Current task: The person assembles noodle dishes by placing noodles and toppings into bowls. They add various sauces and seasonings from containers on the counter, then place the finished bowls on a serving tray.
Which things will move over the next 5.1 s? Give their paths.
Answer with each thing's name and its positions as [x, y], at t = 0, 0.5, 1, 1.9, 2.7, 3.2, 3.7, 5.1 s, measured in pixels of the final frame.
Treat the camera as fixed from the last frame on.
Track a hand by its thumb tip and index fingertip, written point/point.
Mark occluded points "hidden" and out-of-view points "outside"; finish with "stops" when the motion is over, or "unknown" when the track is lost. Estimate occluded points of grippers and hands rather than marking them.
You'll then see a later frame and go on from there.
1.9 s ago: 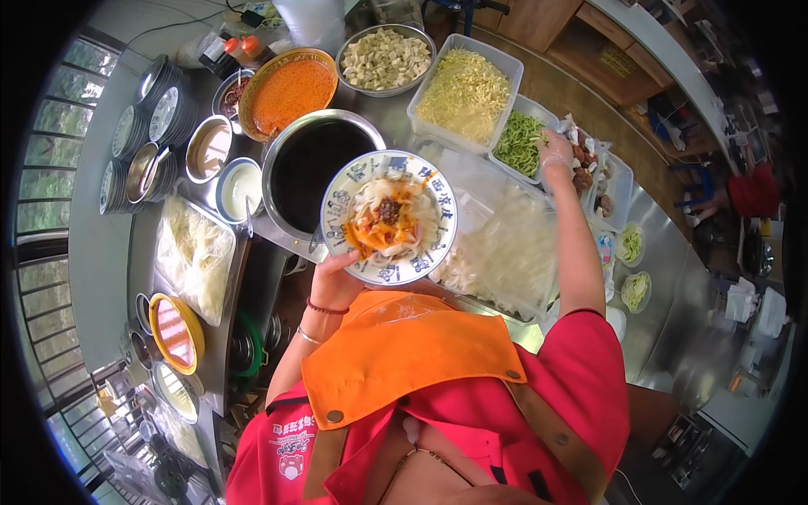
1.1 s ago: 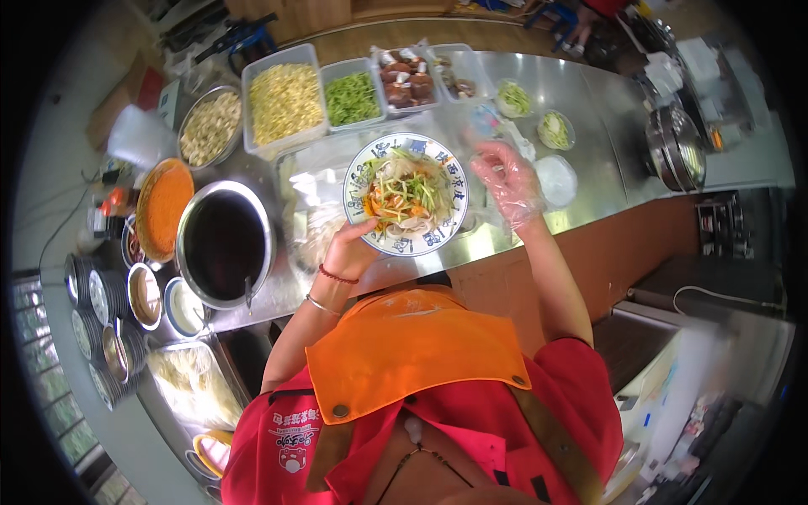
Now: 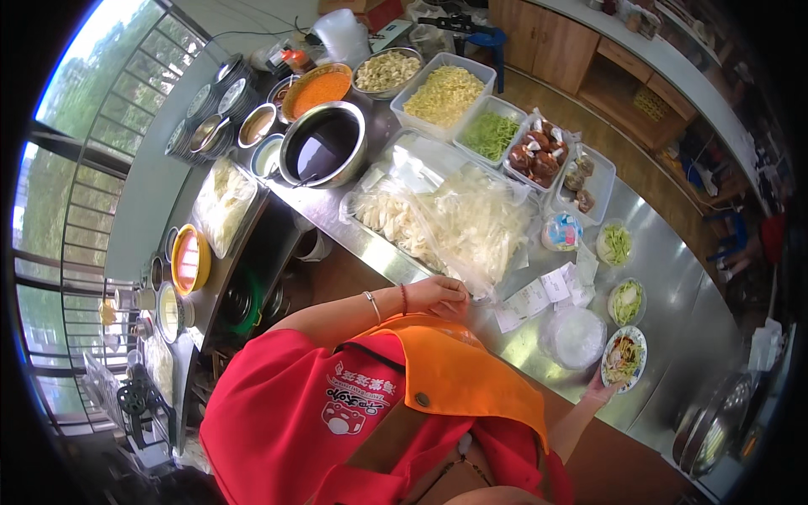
blue-and-white patterned bowl: [231, 97] [231, 97] [231, 97] [231, 97] [236, 100] [244, 103] [230, 101] [341, 101]
handful of shredded cucumber: [626, 356] [620, 345] [610, 330] stops
handful of gluten cubes: hidden hidden hidden hidden hidden [430, 91] [437, 93] [341, 99]
left hand: [463, 296]/[464, 304] [366, 211]/[371, 217] [280, 138]/[284, 138] [263, 172]/[270, 170] [231, 110]/[222, 113] [231, 115]/[228, 120] [221, 111]/[222, 110] [323, 117]/[339, 107]
right hand: [627, 378]/[621, 366] [652, 355]/[655, 356] [442, 158]/[442, 157] [392, 94]/[399, 84] [418, 101]/[431, 86] [424, 105]/[432, 97] [427, 101]/[433, 98] [343, 85]/[344, 81]

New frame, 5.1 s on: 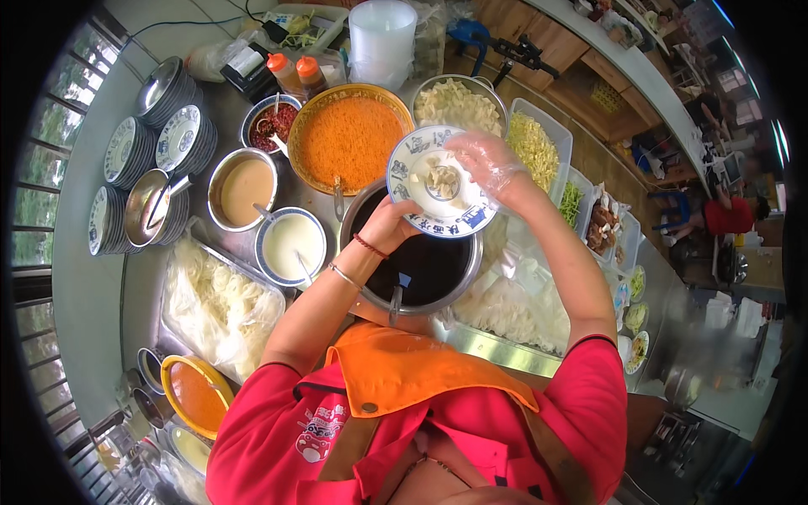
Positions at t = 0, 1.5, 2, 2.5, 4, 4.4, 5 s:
blue-and-white patterned bowl: [443, 182] [459, 228] [496, 228] [536, 263] [543, 306] [546, 311] [556, 318]
handful of gluten cubes: [441, 178] [430, 229] [470, 219] [490, 241] hidden hidden hidden
handful of bean sprouts: hidden [520, 166] [546, 167] [502, 241] [485, 274] [487, 278] [504, 285]
clear plastic cover sheet: [518, 268] [518, 268] [518, 268] [518, 268] [593, 307] [630, 338] [630, 338]
left hand: [420, 208]/[430, 185] [402, 263]/[407, 237] [450, 245]/[458, 224] [465, 261]/[480, 242] [447, 295]/[461, 272] [450, 298]/[464, 275] [470, 304]/[485, 282]
right hand: [455, 161]/[448, 150] [517, 171]/[515, 155] [545, 170]/[546, 155] [566, 278]/[561, 277] [528, 287]/[535, 288] [537, 311]/[547, 302] [543, 324]/[549, 313]

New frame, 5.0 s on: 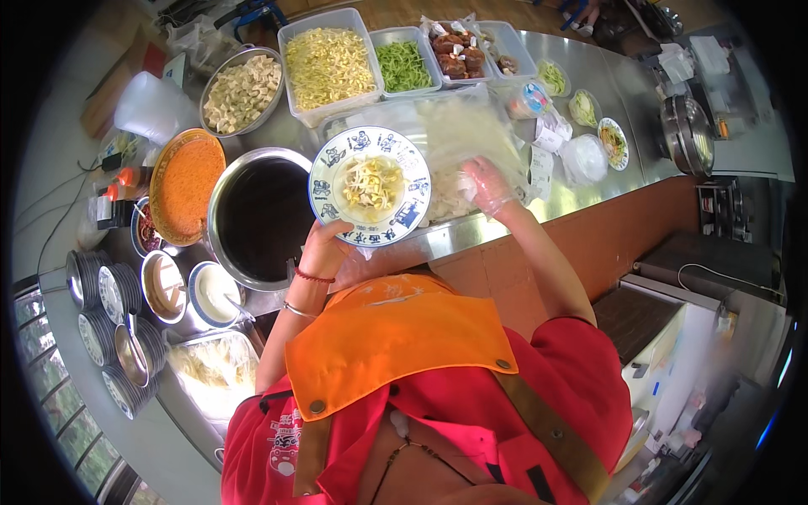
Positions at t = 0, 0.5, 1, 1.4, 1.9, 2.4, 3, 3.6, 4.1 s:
blue-and-white patterned bowl: [369, 186] [378, 182] [409, 171] [407, 173] [373, 175] [371, 179] [370, 183] [392, 176] [390, 173]
handful of bean sprouts: [371, 183] [377, 180] [408, 175] hidden hidden hidden hidden hidden hidden
handful of wide white noodles: [467, 184] [508, 130] [425, 142] [404, 169] [374, 177] [373, 179] [371, 183] [391, 175] [381, 170]
small pinch of white noodles: hidden hidden hidden hidden hidden [484, 180] [485, 177] [420, 166] [390, 170]
left hand: [349, 226]/[353, 195] [359, 219]/[363, 190] [392, 208]/[405, 180] [384, 211]/[401, 182] [348, 219]/[361, 190] [346, 223]/[357, 192] [346, 224]/[357, 192] [369, 215]/[376, 185] [366, 215]/[377, 184]
right hand: [468, 184]/[463, 170] [504, 133]/[518, 97] [424, 165]/[434, 121] [423, 190]/[418, 130] [456, 195]/[469, 179] [472, 174]/[475, 166] [481, 163]/[483, 161] [433, 154]/[427, 147] [411, 199]/[392, 184]

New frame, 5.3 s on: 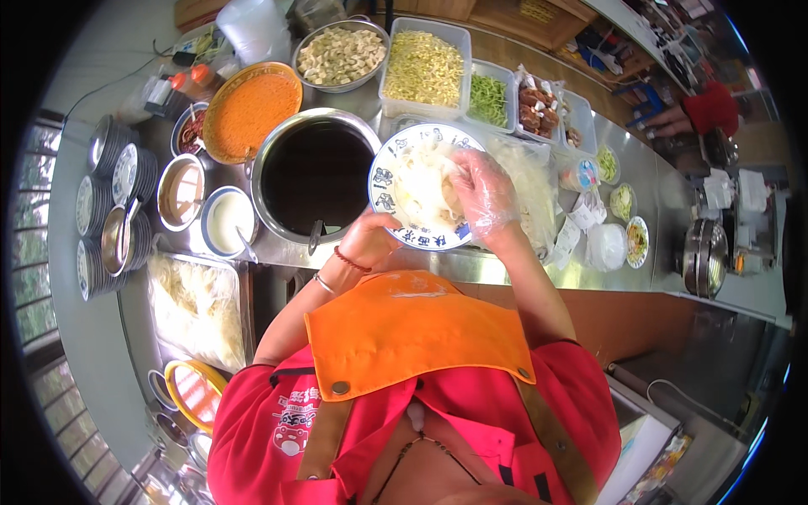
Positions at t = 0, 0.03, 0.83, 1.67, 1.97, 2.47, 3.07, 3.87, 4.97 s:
blue-and-white patterned bowl: [427, 186] [424, 186] [348, 202] [234, 241] [239, 242] [256, 238] [273, 233] [270, 237] [254, 257]
handful of wide white noodles: [423, 182] [420, 182] [347, 199] [233, 238] [238, 238] [255, 235] [271, 233] [270, 236] [254, 254]
long steel dark-sauce ladle: [314, 235] [314, 235] hidden [362, 207] [348, 209] [361, 171] [311, 209] [374, 169] [335, 191]
left hand: [397, 224]/[412, 192] [395, 225]/[410, 194] [321, 250]/[331, 217] [225, 288]/[229, 257] [229, 286]/[233, 256] [244, 280]/[250, 253] [256, 265]/[269, 239] [257, 273]/[266, 245] [247, 296]/[252, 268]
right hand: [457, 176]/[459, 159] [455, 175]/[456, 158] [395, 163]/[388, 149] [336, 170]/[336, 172] [335, 195]/[335, 201] [391, 160]/[383, 164] [348, 214]/[337, 211] [392, 164]/[385, 166] [356, 224]/[337, 216]

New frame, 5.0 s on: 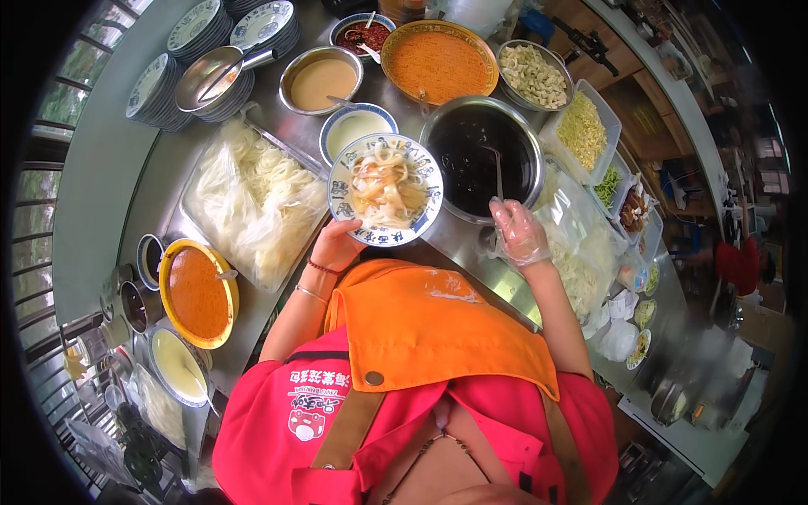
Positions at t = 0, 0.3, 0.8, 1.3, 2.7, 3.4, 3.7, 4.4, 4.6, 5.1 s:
blue-and-white patterned bowl: [385, 189] [328, 209] [297, 212] [297, 194] [287, 157] [286, 144] [281, 135] [296, 113] [287, 127] [274, 151]
handful of wide white noodles: [386, 187] [328, 206] [298, 210] [298, 191] [287, 155] [286, 142] [281, 133] [295, 112] [286, 125] [275, 148]
long steel dark-sauce ladle: [499, 183] [473, 201] [464, 207] stops
small steel white-sauce ladle: [364, 154] [364, 154] [374, 152] [381, 138] [360, 174] stops
small steel sesame-sauce ladle: [342, 102] [342, 102] [342, 102] [342, 102] [347, 104] [340, 75] [333, 69] [314, 79] [338, 73] [340, 105]
left hand: [357, 222]/[370, 198] [312, 244]/[319, 220] [288, 251]/[294, 225] [285, 230]/[293, 207] [272, 194]/[281, 174] [273, 178]/[281, 159] [269, 165]/[280, 148] [282, 145]/[293, 127] [273, 160]/[283, 142] [263, 187]/[268, 166]
right hand: [503, 221]/[495, 205] [488, 208]/[474, 189] [381, 167]/[389, 150] [406, 146]/[397, 141] [375, 124]/[378, 114] [356, 72]/[349, 73] [368, 68]/[360, 66] [369, 81]/[359, 77] [381, 68]/[370, 71] [358, 76]/[363, 67]

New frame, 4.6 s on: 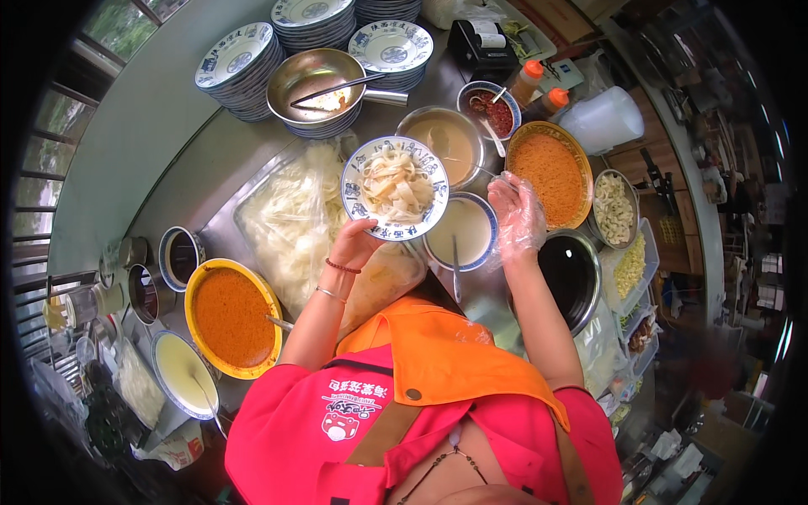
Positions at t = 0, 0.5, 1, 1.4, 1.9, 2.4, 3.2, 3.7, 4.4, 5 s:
blue-and-white patterned bowl: [395, 188] [376, 210] [381, 219] [394, 213] [425, 181] [438, 168] [436, 200] [454, 208] [474, 206] [512, 199]
handful of wide white noodles: [395, 186] [377, 207] [382, 216] [395, 211] [426, 178] [438, 167] [438, 197] [455, 205] [476, 205] [512, 199]
small steel sesame-sauce ladle: [480, 168] [462, 186] stops
cream-colored chili spoon: [492, 135] [493, 131] [481, 115] [483, 112] [494, 116] [499, 116] [490, 124] stops
steel chili-oil ladle: [532, 221] [532, 221] [532, 221] [532, 221] [532, 221] [532, 221] [525, 212] [569, 189] [571, 188] [596, 222]
left hand: [373, 220]/[383, 199] [357, 250]/[361, 221] [366, 261]/[367, 230] [376, 254]/[377, 224] [404, 214]/[412, 191] [416, 198]/[425, 179] [407, 234]/[418, 208] [422, 238]/[434, 215] [442, 233]/[456, 215] [483, 216]/[498, 201]
right hand: [522, 184]/[506, 177] [481, 161]/[485, 152] [487, 131]/[488, 126] [489, 124]/[488, 119] [508, 143]/[503, 129] [506, 131]/[504, 123] [521, 215]/[518, 212] [570, 175]/[562, 176] [595, 192]/[585, 190] [602, 244]/[595, 231]

